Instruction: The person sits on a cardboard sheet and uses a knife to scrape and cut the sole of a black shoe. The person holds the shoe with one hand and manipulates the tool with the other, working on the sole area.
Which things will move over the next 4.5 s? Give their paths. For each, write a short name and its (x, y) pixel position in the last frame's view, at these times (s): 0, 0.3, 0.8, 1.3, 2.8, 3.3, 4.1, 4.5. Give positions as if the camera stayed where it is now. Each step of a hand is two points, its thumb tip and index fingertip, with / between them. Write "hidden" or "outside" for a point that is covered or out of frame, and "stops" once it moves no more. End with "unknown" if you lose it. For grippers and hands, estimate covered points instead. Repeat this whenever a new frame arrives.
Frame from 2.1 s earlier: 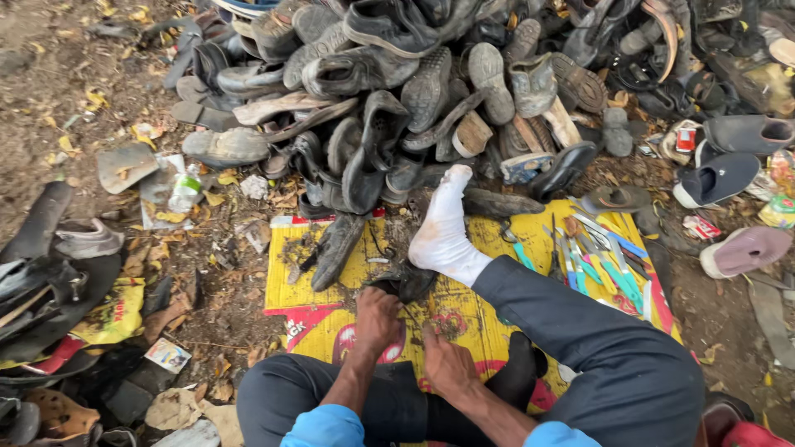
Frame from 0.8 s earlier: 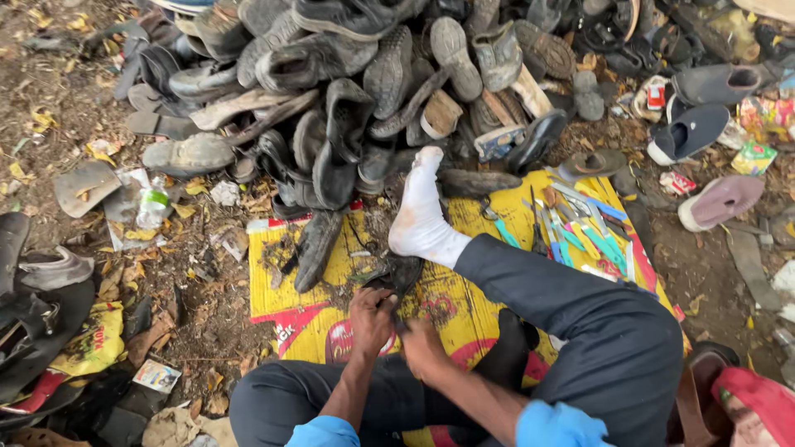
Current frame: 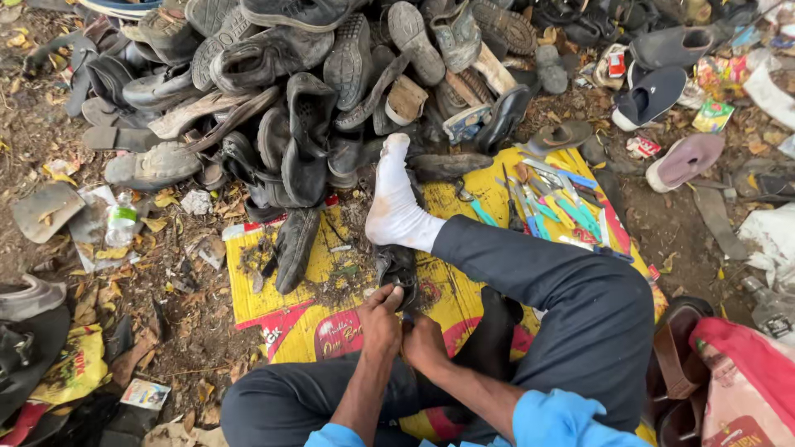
blue-handled knife: (407, 323) (416, 325) (418, 316) (420, 309) (377, 318) (396, 286) (398, 282) (385, 298)
worn black shoe: (396, 276) (404, 273) (404, 277) (410, 278) (344, 259) (363, 257) (365, 257) (358, 258)
left hand: (399, 292)/(401, 287) (407, 286)/(407, 280) (409, 273)/(415, 275) (406, 311)/(403, 306) (367, 250)/(362, 253) (381, 280)/(368, 260) (387, 262)/(371, 262) (375, 260)/(362, 261)
right hand: (406, 323)/(406, 321) (417, 331)/(414, 327) (398, 321)/(398, 312) (417, 317)/(413, 315) (390, 316)/(389, 312) (403, 297)/(401, 294) (404, 291)/(405, 290) (395, 317)/(392, 314)

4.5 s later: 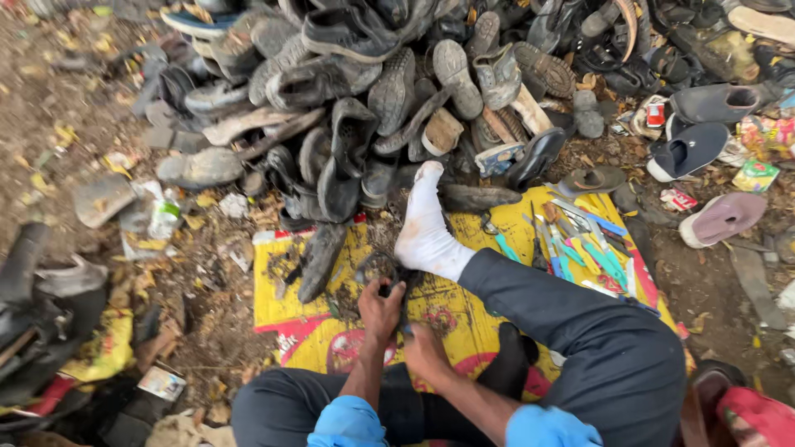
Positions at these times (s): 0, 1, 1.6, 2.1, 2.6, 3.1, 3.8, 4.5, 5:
blue-handled knife: (405, 323) (409, 347) (397, 296) (393, 319) (371, 350) (439, 310) (442, 297) (435, 301) (438, 308)
worn black shoe: (383, 279) (382, 298) (379, 302) (364, 306) (341, 365) hidden hidden hidden hidden
dusty black lace-up shoe: (320, 261) (320, 261) (320, 261) (320, 261) (320, 261) (320, 261) (320, 261) (337, 288) (363, 300)
left hand: (399, 284)/(386, 283) (378, 281)/(365, 269) (381, 288)/(370, 292) (361, 294)/(354, 303) (353, 372)/(349, 376) (305, 384)/(314, 383) (218, 328)/(217, 324) (370, 311)/(356, 303) (333, 306)/(334, 294)
right hand: (412, 343)/(410, 341) (414, 360)/(414, 342) (411, 319)/(404, 300) (403, 327)/(393, 319) (394, 358)/(378, 345) (447, 334)/(444, 314) (450, 326)/(448, 306) (444, 324)/(441, 305) (449, 334)/(445, 309)

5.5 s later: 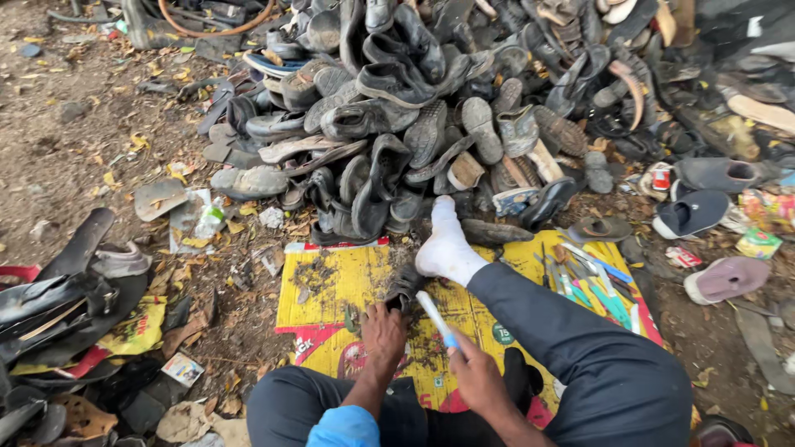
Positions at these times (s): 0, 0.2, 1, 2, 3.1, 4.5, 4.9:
blue-handled knife: (439, 323) (429, 329) (412, 332) (408, 333) (441, 354) (444, 332) (438, 328)
dusty black lace-up shoe: (401, 292) (398, 292) (395, 297) (398, 299) (427, 296) (431, 291) (432, 290)
left hand: (405, 319)/(394, 318) (404, 321)/(395, 318) (398, 328)/(393, 325) (397, 325)/(390, 319) (434, 323)/(435, 321) (449, 301)/(450, 299) (445, 291)/(447, 289)
right hand: (450, 350)/(449, 325) (447, 352)/(443, 329) (435, 356)/(424, 330) (414, 343)/(413, 335) (438, 358)/(439, 352) (443, 345)/(442, 344) (436, 335)/(434, 331)

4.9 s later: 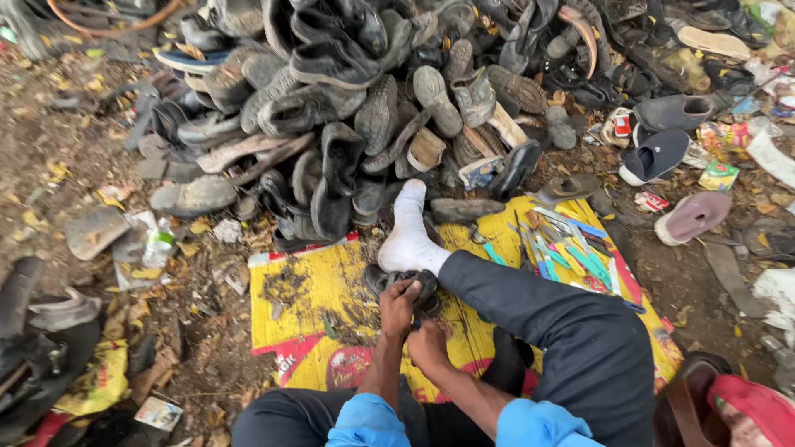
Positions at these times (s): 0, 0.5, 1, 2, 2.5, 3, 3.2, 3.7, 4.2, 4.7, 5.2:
blue-handled knife: (416, 323) (418, 336) (416, 325) (401, 362) (397, 372) (411, 350) (413, 335) (402, 356) (415, 365) (403, 314) (379, 284)
dusty black lace-up shoe: (402, 287) (398, 282) (385, 297) (373, 309) (372, 303) (388, 292) (376, 281) (374, 296) (373, 308) (360, 314) (360, 312)
left hand: (416, 285)/(419, 282) (419, 301)/(421, 287) (402, 306)/(399, 307) (378, 298)/(373, 294) (377, 292)/(376, 287) (401, 315)/(366, 288) (397, 304)/(362, 291) (387, 297)/(359, 300) (376, 302)/(375, 305) (364, 312)/(356, 311) (368, 309)/(354, 310)
right hand: (415, 331)/(413, 327) (419, 344)/(418, 327) (421, 337)/(415, 327) (406, 354)/(404, 345) (394, 382)/(392, 380) (408, 354)/(406, 356) (417, 341)/(415, 345) (407, 366)/(406, 362) (413, 379)/(413, 364) (416, 339)/(413, 317) (397, 304)/(388, 280)

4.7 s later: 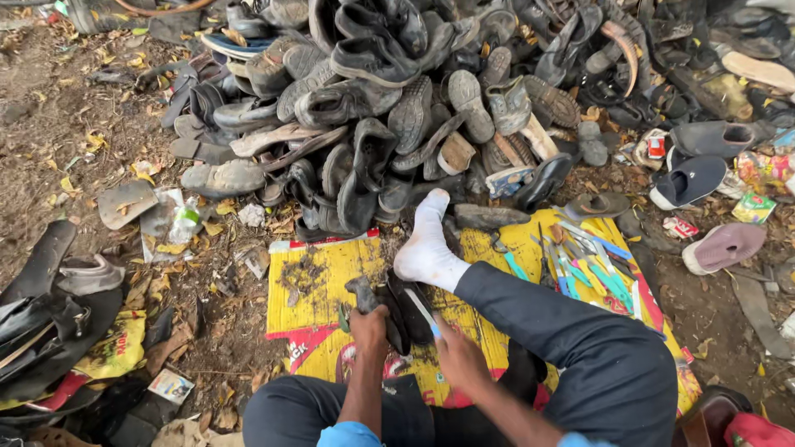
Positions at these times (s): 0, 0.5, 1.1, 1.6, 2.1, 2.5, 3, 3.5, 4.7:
blue-handled knife: (424, 314) (403, 282) (377, 307) (401, 290) (409, 298) (409, 307) (432, 342) (415, 344) (453, 316)
dusty black lace-up shoe: (379, 310) (380, 308) (369, 303) (381, 314) (387, 312) (387, 314) (378, 323) (355, 352) hidden
black shoe sole: hidden hidden hidden hidden hidden hidden (410, 314) (410, 314) (287, 300)
left hand: (384, 309)/(375, 307) (389, 307)/(374, 306) (388, 310)/(379, 310) (390, 301)/(383, 303) (394, 302)/(381, 303) (393, 304)/(379, 304) (386, 316)/(379, 311) (364, 345)/(353, 339) (272, 343)/(269, 338)
right hand: (435, 341)/(433, 318) (418, 304)/(411, 279) (387, 307)/(395, 307) (413, 301)/(410, 285) (425, 314)/(418, 299) (424, 317)/(416, 302) (435, 352)/(426, 340) (430, 355)/(421, 344) (461, 340)/(459, 325)

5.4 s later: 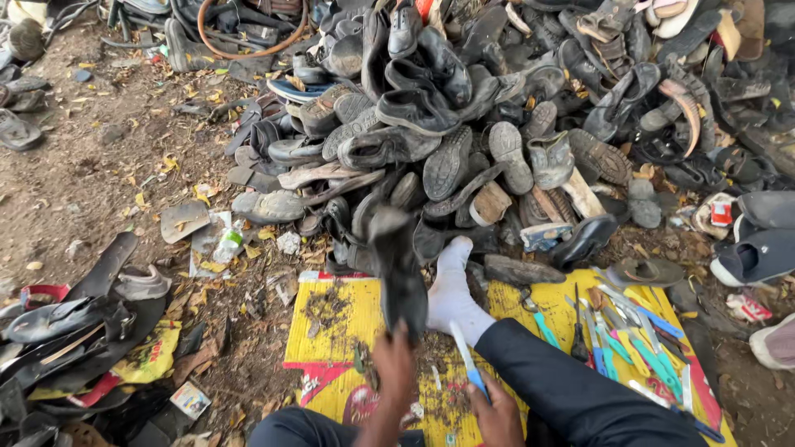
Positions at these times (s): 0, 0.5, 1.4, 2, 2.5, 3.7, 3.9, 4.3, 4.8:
blue-handled knife: (468, 361) (478, 366) (411, 348) (417, 366) (408, 382) (403, 389) (408, 385) (430, 401) (420, 436)
black slip-on shoe: (399, 273) (378, 374) (389, 349) (394, 353) (393, 349) (403, 347) (407, 348) (429, 352) (427, 358)
left hand: (401, 322)/(400, 327) (396, 407)/(380, 385) (401, 358)/(393, 354) (399, 357)/(391, 352) (396, 351)/(389, 349) (385, 383)/(376, 378) (393, 377)/(390, 374) (423, 386)/(418, 384) (416, 378)/(411, 373)
right hand: (470, 390)/(472, 373) (483, 393)/(478, 379) (418, 370)/(420, 354) (424, 388)/(428, 374) (413, 403)/(409, 409) (409, 406)/(406, 414) (413, 393)/(406, 400) (433, 412)/(433, 413) outside

